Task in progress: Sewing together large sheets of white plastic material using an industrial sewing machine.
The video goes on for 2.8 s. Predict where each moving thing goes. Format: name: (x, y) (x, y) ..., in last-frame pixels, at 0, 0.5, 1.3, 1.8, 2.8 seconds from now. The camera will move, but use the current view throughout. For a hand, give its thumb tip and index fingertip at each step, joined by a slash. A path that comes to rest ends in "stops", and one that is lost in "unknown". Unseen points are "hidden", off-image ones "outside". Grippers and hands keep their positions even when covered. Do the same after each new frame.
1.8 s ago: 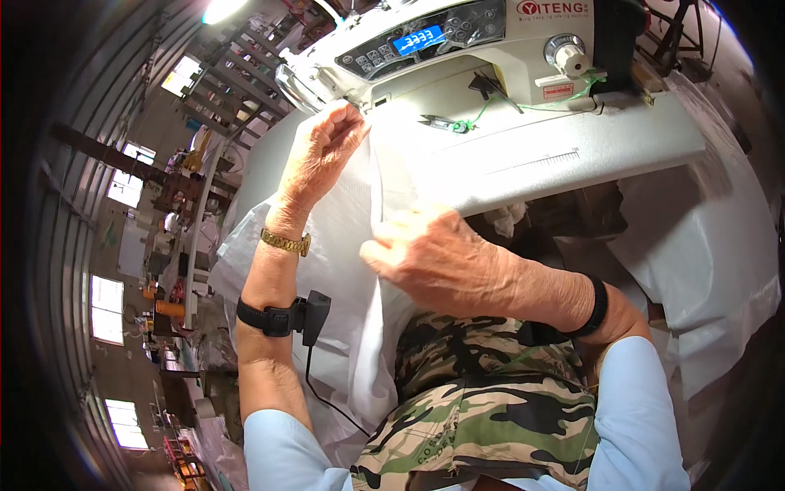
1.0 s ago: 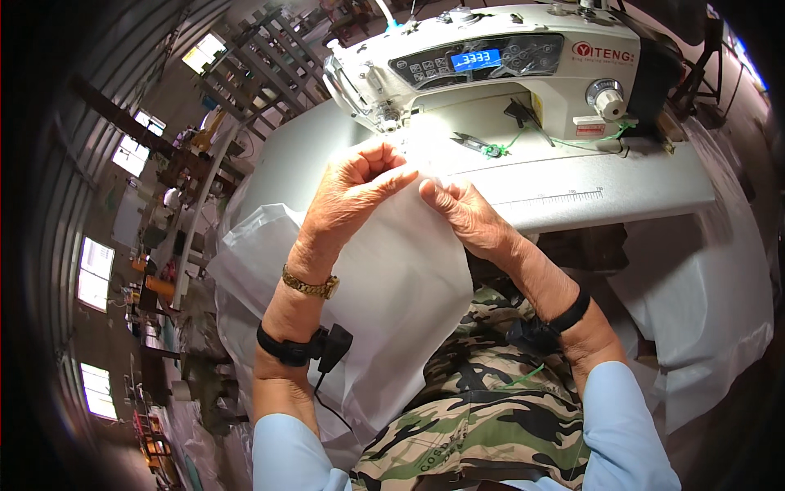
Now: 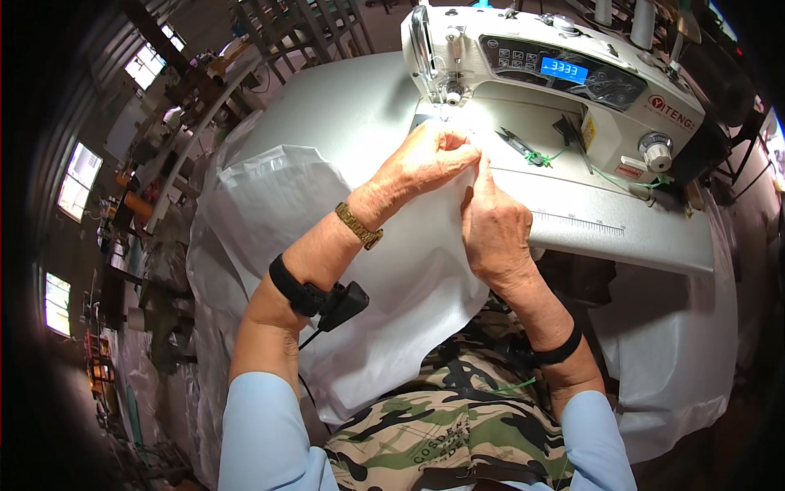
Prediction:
large white woven plastic sheeting: (374, 264) (374, 244) (374, 236) (378, 234) (329, 236)
left hand: (482, 150)/(473, 164) (469, 120)/(464, 112) (461, 122)/(458, 134) (463, 131)/(453, 136) (448, 189)/(443, 151)
right hand: (472, 198)/(483, 157) (482, 173)/(481, 158) (464, 161)/(473, 126) (462, 162)/(475, 138) (459, 161)/(454, 150)

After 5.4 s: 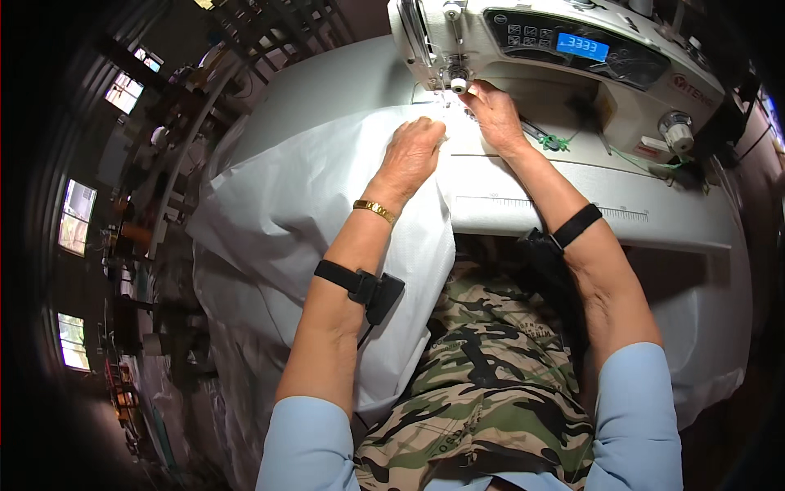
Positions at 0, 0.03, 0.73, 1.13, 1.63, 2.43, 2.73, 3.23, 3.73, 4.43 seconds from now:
large white woven plastic sheeting: (321, 227) (321, 228) (349, 227) (348, 220) (344, 225) (357, 236) (377, 226) (370, 254) (340, 262) (336, 250)
left hand: (435, 139)/(438, 135) (435, 139)/(437, 135) (354, 172)/(344, 140) (350, 167)/(343, 137) (330, 169)/(323, 149) (291, 175)/(286, 161) (371, 245)/(367, 252) (383, 329)/(376, 314) (260, 264)/(264, 255) (313, 304)/(321, 301)
right hand: (458, 97)/(459, 88) (457, 98)/(457, 89) (431, 244)/(429, 241) (399, 269)/(389, 258) (402, 268)/(393, 262) (515, 305)/(528, 307) (415, 333)/(423, 308) (354, 425)/(337, 384) (431, 185)/(450, 166) (382, 241)/(389, 231)

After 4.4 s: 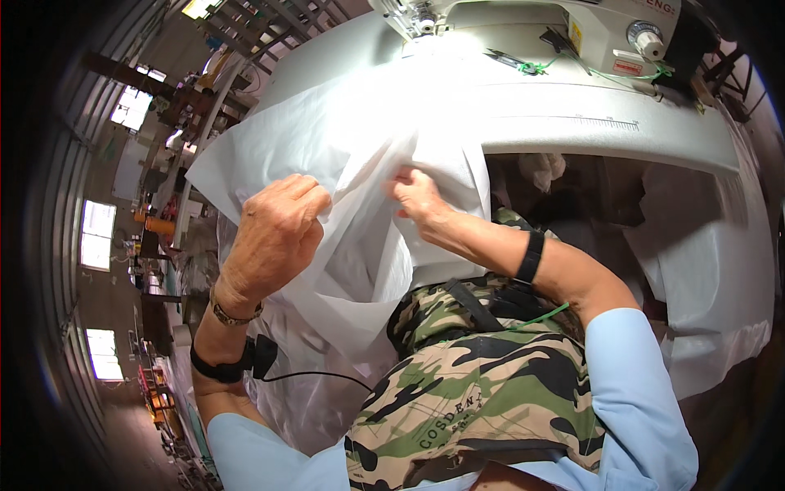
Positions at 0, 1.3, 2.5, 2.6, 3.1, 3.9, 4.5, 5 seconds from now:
large white woven plastic sheeting: (337, 184) (334, 197) (347, 190) (334, 195) (323, 199) (319, 150) (321, 164) (320, 193)
left hand: (310, 219)/(316, 212) (393, 232)/(381, 228) (399, 215)/(396, 226) (396, 216)/(392, 221) (419, 225)/(418, 226) (322, 180)/(318, 183) (383, 245)/(384, 235) (391, 239)/(389, 217)
right hand: (385, 181)/(393, 175) (475, 221)/(467, 210) (408, 293)/(413, 277) (450, 222)/(468, 199) (430, 236)/(443, 236) (373, 189)/(370, 184) (421, 229)/(426, 220) (413, 154)/(415, 146)

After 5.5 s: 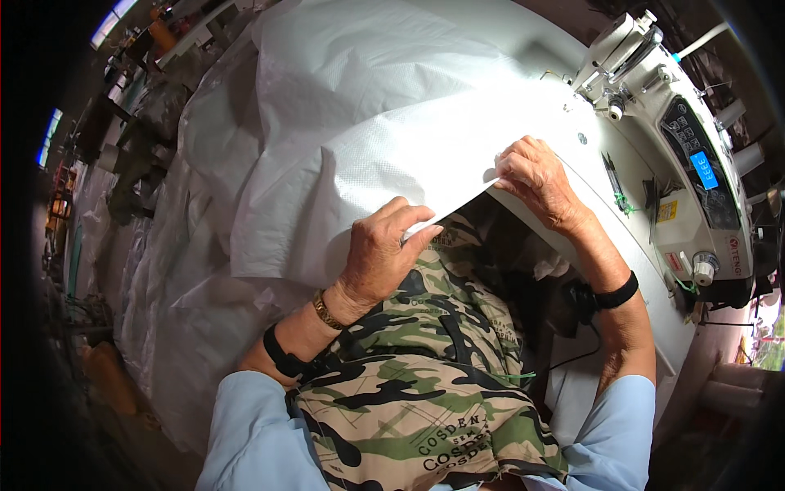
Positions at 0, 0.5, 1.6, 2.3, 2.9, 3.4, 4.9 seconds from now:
large white woven plastic sheeting: (362, 135) (363, 137) (415, 116) (406, 101) (389, 126) (398, 110) (417, 116)
left hand: (435, 230)/(430, 210) (418, 215)/(423, 202) (463, 245)/(463, 245) (536, 136)/(528, 135) (434, 101)/(428, 71) (434, 78)/(433, 56) (409, 202)/(423, 154)
right hand: (493, 187)/(502, 174) (511, 167)/(522, 157) (528, 153)/(545, 134) (548, 147)/(549, 135) (532, 155)/(549, 144) (384, 270)/(366, 243) (429, 230)/(433, 209)

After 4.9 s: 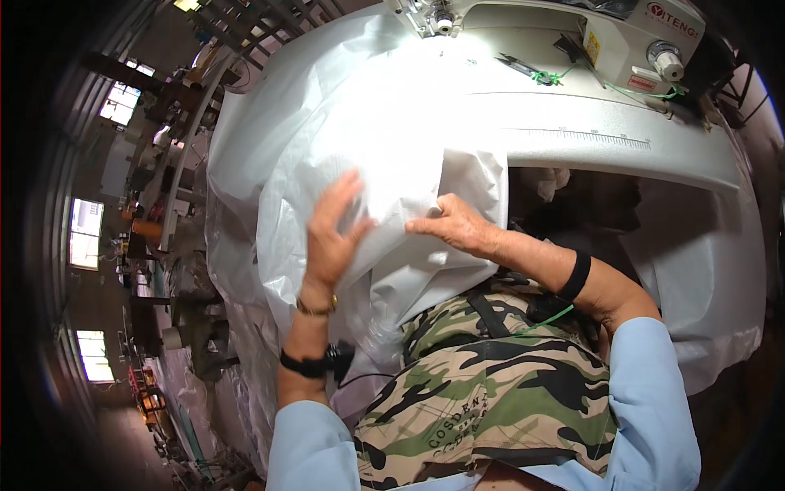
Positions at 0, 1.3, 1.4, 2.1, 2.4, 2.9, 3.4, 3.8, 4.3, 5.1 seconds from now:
large white woven plastic sheeting: (337, 160) (332, 168) (328, 174) (325, 187) (335, 197) (339, 211) (336, 211) (337, 213) (336, 218) (359, 178)
left hand: (374, 222)/(357, 182) (275, 249)/(289, 234) (241, 224)/(253, 210) (292, 262)/(300, 253) (384, 290)/(391, 286) (410, 281)/(411, 266) (391, 277)/(392, 259) (377, 275)/(378, 250) (403, 277)/(396, 259) (399, 259)/(408, 258)
right hand: (406, 230)/(408, 211) (319, 304)/(331, 282) (341, 217)/(348, 208) (369, 282)/(360, 288) (424, 266)/(424, 272) (423, 278)/(417, 270) (412, 253)/(414, 257) (429, 268)/(427, 275) (436, 275)/(430, 277) (416, 315)/(419, 305)

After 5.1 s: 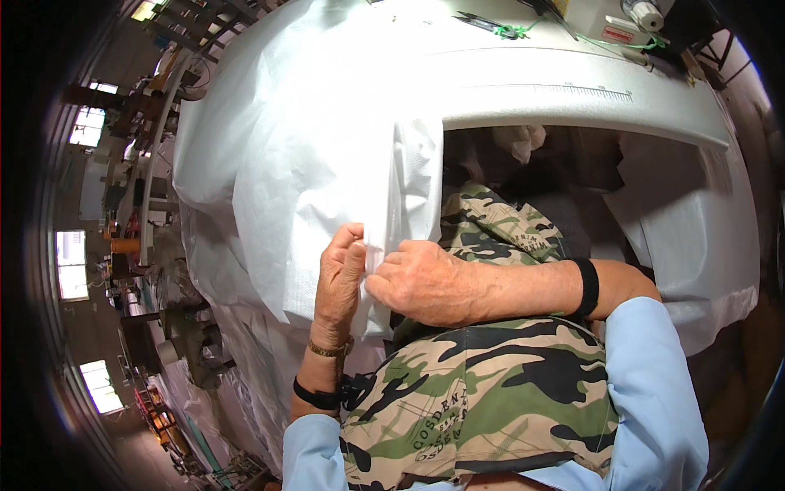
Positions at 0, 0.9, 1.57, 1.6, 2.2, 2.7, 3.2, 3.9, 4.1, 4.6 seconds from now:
large white woven plastic sheeting: (313, 160) (296, 162) (277, 186) (277, 185) (269, 136) (282, 159) (286, 191) (275, 192) (274, 196) (281, 196)
left hand: (365, 241)/(375, 238) (293, 210)/(297, 210) (378, 235)/(379, 238) (377, 234)/(379, 238) (268, 202)/(267, 206) (356, 255)/(361, 246) (374, 246)/(373, 225) (365, 224)/(359, 218) (351, 224)/(350, 215) (376, 230)/(379, 211)
right hand: (390, 298)/(392, 287) (438, 229)/(435, 237) (391, 276)/(397, 261) (392, 278)/(397, 263) (308, 232)/(312, 207) (381, 244)/(377, 232) (384, 163)/(384, 152) (391, 160)/(385, 149) (380, 147)/(383, 131) (386, 118)/(385, 92)

